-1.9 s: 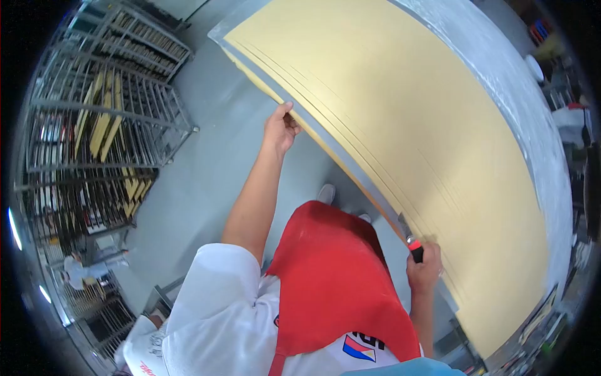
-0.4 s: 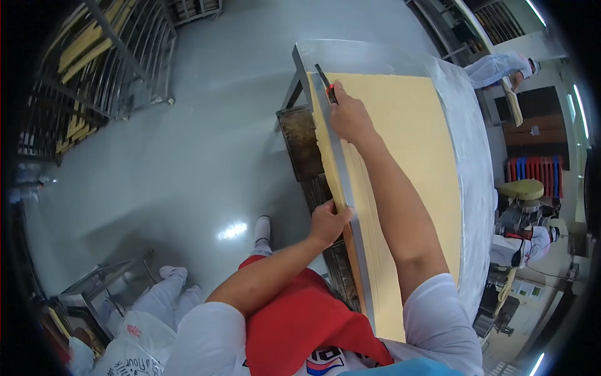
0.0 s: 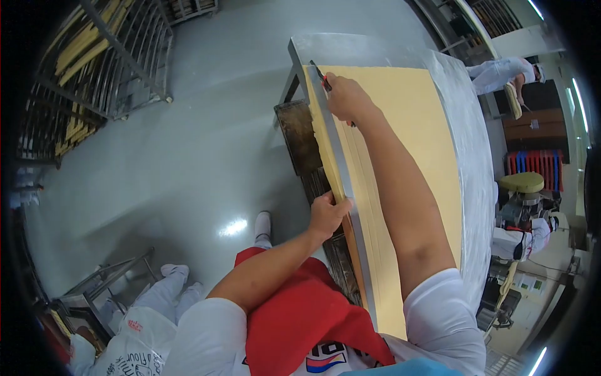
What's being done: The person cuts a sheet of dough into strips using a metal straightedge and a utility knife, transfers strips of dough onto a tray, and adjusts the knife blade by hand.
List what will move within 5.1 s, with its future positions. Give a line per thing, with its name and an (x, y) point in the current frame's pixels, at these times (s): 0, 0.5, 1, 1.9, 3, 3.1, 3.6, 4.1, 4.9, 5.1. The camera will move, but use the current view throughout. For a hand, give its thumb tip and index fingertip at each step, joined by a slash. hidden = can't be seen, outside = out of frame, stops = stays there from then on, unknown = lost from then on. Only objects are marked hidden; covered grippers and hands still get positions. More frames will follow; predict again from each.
red and black utility knife: (326, 83) (351, 151) (376, 253) (377, 268) (382, 315) (382, 317) (383, 338) (383, 337) (383, 340) (383, 347)
long metal straightedge: (348, 191) (352, 211) (356, 225) (367, 282) (365, 284) (365, 284) (365, 292) (367, 308) (369, 312) (369, 316)
left hand: (350, 200)/(351, 194) (349, 198)/(349, 194) (350, 196)/(348, 195) (364, 270)/(363, 273) (367, 269)/(365, 262) (365, 269)/(362, 262) (367, 273)/(363, 266) (371, 301)/(361, 287) (372, 309)/(367, 309) (371, 312)/(367, 313)
right hand: (336, 92)/(331, 85) (364, 164)/(355, 147) (384, 269)/(380, 248) (387, 275)/(381, 268) (388, 325)/(386, 311) (388, 326)/(386, 312) (388, 347)/(387, 338) (387, 345)/(386, 335) (385, 347)/(385, 339) (385, 354)/(385, 346)

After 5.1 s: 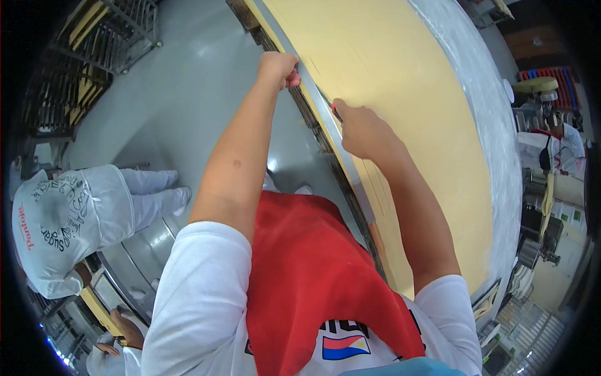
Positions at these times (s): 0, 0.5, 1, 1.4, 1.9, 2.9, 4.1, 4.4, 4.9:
red and black utility knife: (335, 110) (357, 154) (382, 218) (394, 254) (406, 265) (388, 113) (420, 369) (415, 373) (415, 365)
long metal straightedge: (304, 75) (315, 103) (326, 123) (334, 148) (351, 154) (335, 29) (469, 336) (468, 343) (458, 349)
long dough strips: (309, 101) (309, 101) (309, 101) (309, 101) (309, 101) (312, 73) (519, 362) (497, 352) outside
left hand: (297, 60)/(295, 65) (312, 81)/(307, 88) (317, 86)/(312, 93) (321, 89)/(316, 95) (332, 102)/(323, 107) (303, 53)/(305, 57) unknown
right hand: (350, 132)/(343, 114) (374, 181)/(364, 160) (394, 238)/(387, 215) (401, 275)/(399, 251) (397, 271)/(410, 259) (381, 144)/(392, 135) (409, 374)/(412, 374) outside (411, 365)/(416, 364)

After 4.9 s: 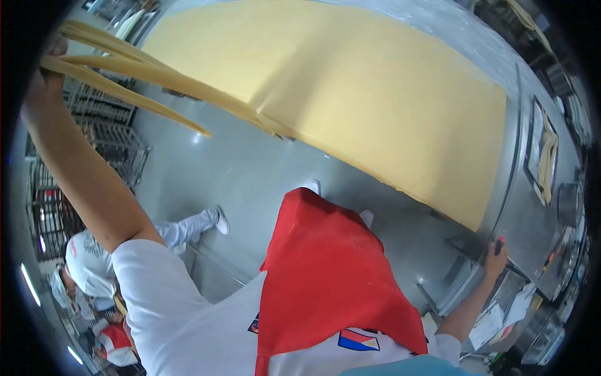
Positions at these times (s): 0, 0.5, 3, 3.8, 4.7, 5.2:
red and black utility knife: (500, 243) (301, 118) (585, 219) (449, 335) (414, 346) (445, 340)
long dough strips: (141, 73) (115, 92) (569, 161) (561, 148) stops
metal tray with dough scraps: (542, 150) (542, 150) (542, 150) (551, 162) (557, 157) (557, 140)
white cloth: (541, 193) (541, 193) (541, 193) (541, 193) (546, 168) (546, 157)
right hand: (493, 244)/(501, 241) (294, 132)/(300, 128) (580, 210)/(585, 212) (445, 328)/(446, 327) (409, 338)/(411, 337) (435, 338)/(446, 334)

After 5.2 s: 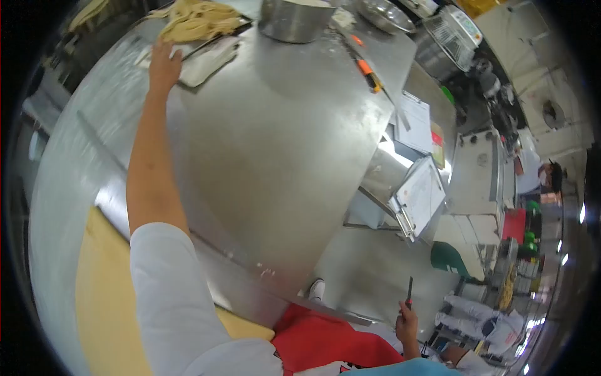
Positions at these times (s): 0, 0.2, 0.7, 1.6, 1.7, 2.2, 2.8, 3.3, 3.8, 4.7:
red and black utility knife: (408, 303) (401, 285) (320, 305) (434, 266) (440, 243) (281, 148) (186, 126) (151, 146) (145, 147) (143, 146)
long metal straightedge: (214, 250) (214, 250) (214, 250) (233, 172) (215, 177) (125, 244) (114, 239) (108, 241) (108, 240) (111, 236)
white cloth: (202, 64) (188, 66) stops
left hand: (176, 48)/(168, 37) (142, 80)/(129, 69) (166, 372)/(155, 356) (113, 286)/(123, 267) (105, 309)/(109, 290) (99, 335)/(100, 327) (91, 315)/(89, 309) (86, 314)/(85, 313) (83, 314)/(83, 314) (87, 314)/(86, 324)
right hand: (400, 317)/(401, 302) (398, 295)/(400, 276) (328, 314)/(325, 296) (426, 271)/(429, 263) (430, 248)/(434, 242) (290, 158)/(283, 146) (196, 131)/(185, 125) (161, 150)/(151, 141) (153, 151)/(144, 142) (151, 150)/(143, 142)

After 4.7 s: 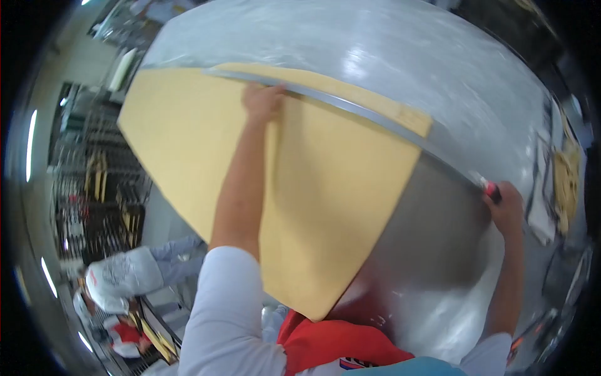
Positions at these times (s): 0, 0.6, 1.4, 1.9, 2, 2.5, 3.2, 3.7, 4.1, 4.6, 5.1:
red and black utility knife: (490, 189) (492, 184) (492, 181) (497, 162) (482, 148) (245, 54) (213, 66) (285, 75) (363, 101) (428, 133) (432, 138)
long metal straightedge: (380, 119) (391, 126) (379, 117) (395, 114) (396, 111) (370, 89) (348, 78) (391, 111) (394, 115) (382, 112) (378, 109)
left hand: (279, 86)/(262, 80) (291, 94)/(283, 83) (290, 95)/(285, 85) (290, 104)/(284, 87) (290, 105)/(286, 89) (284, 107)/(282, 95) (281, 101)/(284, 88) (284, 102)/(283, 93) (319, 96)/(286, 98) (323, 95)/(348, 66) (348, 112)/(412, 126)
right hand: (487, 200)/(493, 189) (488, 196)/(496, 185) (489, 195)/(497, 183) (497, 189)/(497, 159) (487, 172)/(484, 143) (254, 57)/(247, 50) (215, 67)/(219, 66) (297, 78)/(290, 78) (381, 109)/(366, 105) (449, 144)/(436, 140) (454, 152)/(440, 145)

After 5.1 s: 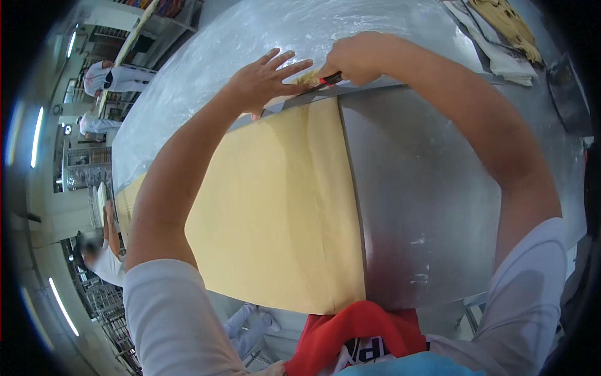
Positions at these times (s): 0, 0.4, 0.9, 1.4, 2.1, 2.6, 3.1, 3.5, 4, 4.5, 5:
red and black utility knife: (326, 81) (440, 59) (515, 209) (515, 216) (521, 214) (402, 310) (309, 347) (290, 351) (325, 354) (379, 344) (435, 342)
long metal straightedge: (305, 98) (319, 94) (355, 67) stops
shorter dough strip: (282, 99) (282, 99) (258, 95) (260, 19) (476, 6) stops
left hand: (255, 119)/(312, 87) (254, 117)/(306, 79) (236, 114)/(228, 108) outside (512, 107)/(506, 111) (404, 318)/(412, 312) (309, 356)/(319, 349) (291, 361)/(301, 358) (326, 360)/(335, 349) (381, 351)/(378, 346) (430, 353)/(422, 346)
right hand: (355, 74)/(340, 80) (461, 74)/(436, 52) (512, 217)/(519, 191) (512, 229)/(518, 201) (519, 227)/(513, 215) (445, 307)/(446, 286) (307, 335)/(311, 336) (280, 336)/(281, 335) (323, 343)/(327, 344) (410, 324)/(407, 321) (477, 325)/(473, 320)

